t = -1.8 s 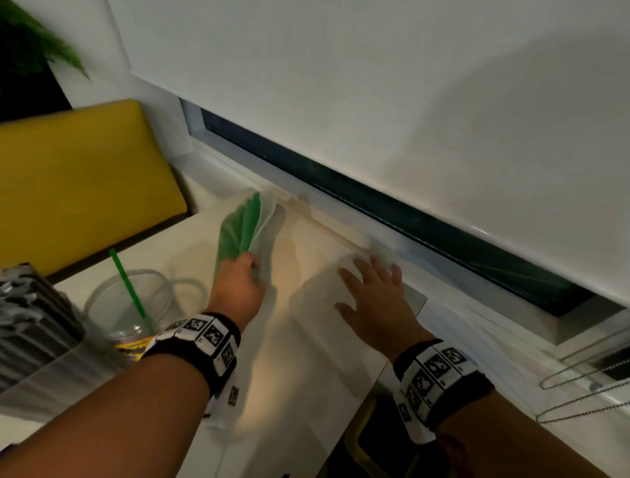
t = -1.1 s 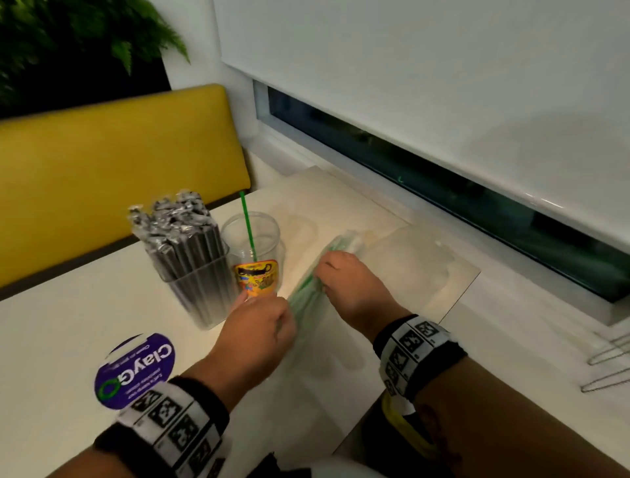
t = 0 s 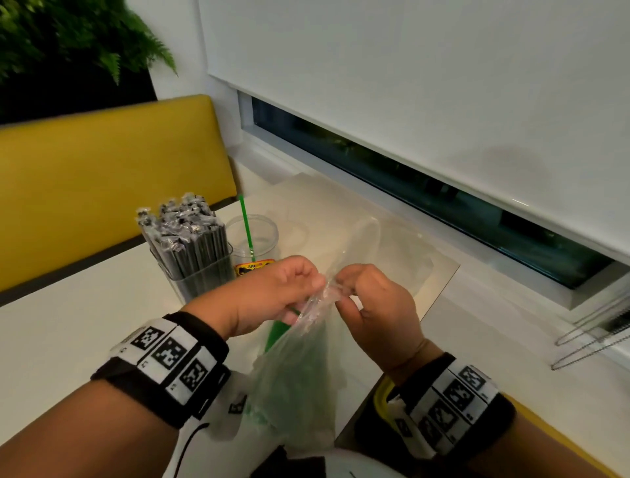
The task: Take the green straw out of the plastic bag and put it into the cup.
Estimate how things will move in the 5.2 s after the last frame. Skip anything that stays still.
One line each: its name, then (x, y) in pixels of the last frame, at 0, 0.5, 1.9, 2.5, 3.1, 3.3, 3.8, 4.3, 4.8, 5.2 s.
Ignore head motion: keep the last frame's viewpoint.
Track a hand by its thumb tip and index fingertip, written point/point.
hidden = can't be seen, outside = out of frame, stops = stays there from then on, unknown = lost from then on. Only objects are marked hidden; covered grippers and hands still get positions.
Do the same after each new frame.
clear plastic bag: (298, 370) (293, 361) (303, 351) (321, 322) (313, 324) (313, 318) (312, 329) (314, 337) stops
bundle of green straws: hidden hidden hidden (281, 328) (284, 333) (289, 320) (316, 239) (291, 159) (266, 230) (266, 230)
left hand: (330, 286)/(319, 291) (273, 306)/(277, 304) (298, 333)/(278, 277) (263, 324)/(272, 300) (262, 342)/(280, 328) (273, 331)/(286, 312) (278, 317)/(259, 289) (262, 294)/(257, 239) (305, 291)/(283, 231) (302, 281)/(247, 242)
right hand: (339, 287)/(340, 285) (368, 361)/(362, 356) (314, 288)/(310, 282) (291, 325)/(285, 318) (278, 338)/(275, 335) (290, 324)/(284, 318) (284, 238)/(284, 223) (272, 136)/(285, 132) (265, 215)/(290, 170) (278, 218)/(285, 174)

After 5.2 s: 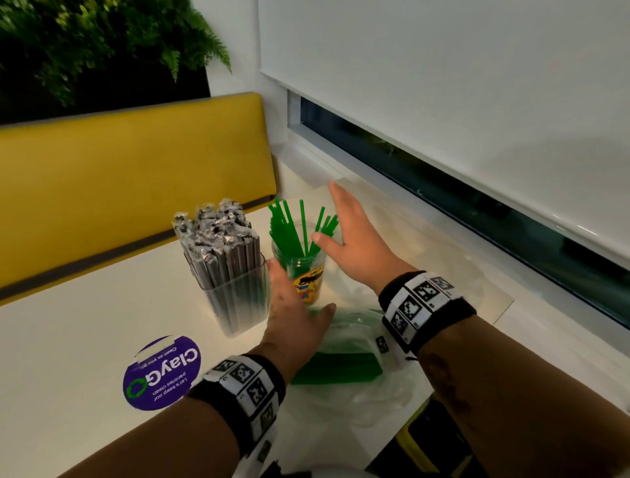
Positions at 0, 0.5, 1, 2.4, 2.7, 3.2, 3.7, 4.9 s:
clear plastic bag: (345, 367) (349, 342) (346, 345) (349, 349) (349, 349) (349, 349) (349, 349) (348, 333)
bundle of green straws: hidden hidden (345, 344) (434, 171) (360, 171) (314, 224) hidden hidden
left hand: (334, 304)/(281, 255) (317, 351)/(317, 330) (296, 340)/(298, 311) (324, 290)/(268, 254) (338, 260)/(290, 227) (329, 257)/(290, 230) (333, 258)/(276, 249) (292, 314)/(288, 303)
right hand: (316, 234)/(328, 188) (329, 374)/(314, 349) (317, 372)/(313, 348) (401, 157)/(410, 148) (338, 155)/(350, 149) (295, 209)/(312, 195) (300, 191)/(301, 162) (329, 360)/(324, 340)

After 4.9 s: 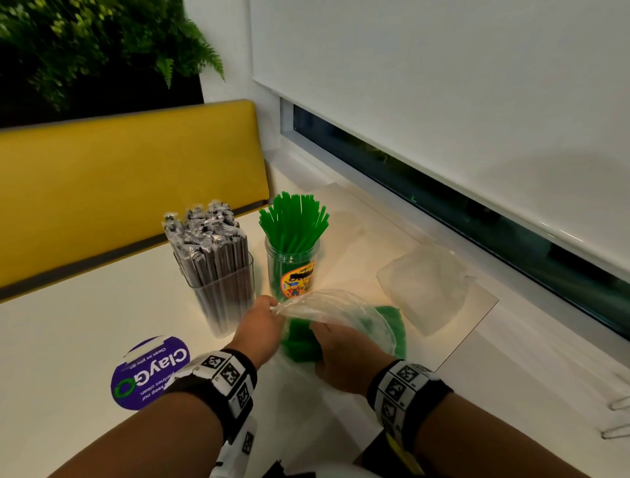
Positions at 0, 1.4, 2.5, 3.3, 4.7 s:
clear plastic bag: (335, 330) (330, 333) (330, 333) (339, 317) (338, 321)
bundle of green straws: (330, 337) (413, 167) hidden hidden hidden
left hand: (281, 313)/(277, 303) (322, 272)/(262, 237) (314, 253)/(278, 228) (308, 341)/(285, 313) (287, 336)/(286, 329)
right hand: (316, 357)/(312, 339) (387, 136)/(398, 134) (289, 173)/(327, 134) (302, 344)/(306, 340) (328, 346)/(321, 336)

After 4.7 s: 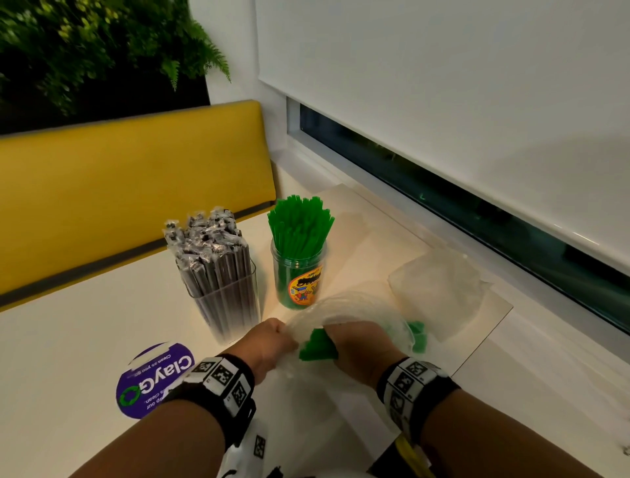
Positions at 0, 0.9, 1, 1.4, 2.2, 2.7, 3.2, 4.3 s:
clear plastic bag: (345, 330) (337, 331) (338, 330) (341, 331) (323, 339) (333, 350) stops
bundle of green straws: (340, 342) (321, 315) (327, 313) (328, 318) (428, 214) (355, 292) (364, 158) (311, 189)
left hand: (293, 345)/(292, 337) (304, 322)/(316, 310) (302, 323)/(309, 299) (321, 327)/(317, 321) (282, 335)/(272, 327) (321, 309)/(268, 271) (328, 251)/(258, 212) (326, 251)/(281, 220)
right hand: (334, 356)/(327, 345) (323, 340)/(315, 311) (329, 337)/(325, 315) (326, 342)/(326, 315) (412, 184)/(423, 179) (332, 288)/(343, 282) (339, 157)/(353, 153) (290, 202)/(304, 183)

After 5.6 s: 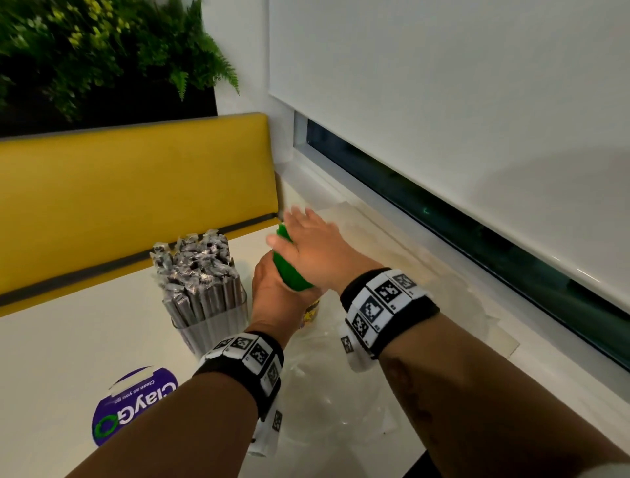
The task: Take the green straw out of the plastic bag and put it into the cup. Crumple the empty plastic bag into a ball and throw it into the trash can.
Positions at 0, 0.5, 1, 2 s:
clear plastic bag: (330, 389) (352, 371) (384, 391) (394, 392)
left hand: (326, 284)/(297, 249) (328, 354)/(291, 336) (358, 353)/(358, 360) (375, 371)/(361, 345)
right hand: (267, 229)/(283, 206) (401, 367)/(391, 321) (416, 384)/(426, 390) (432, 378)/(454, 361)

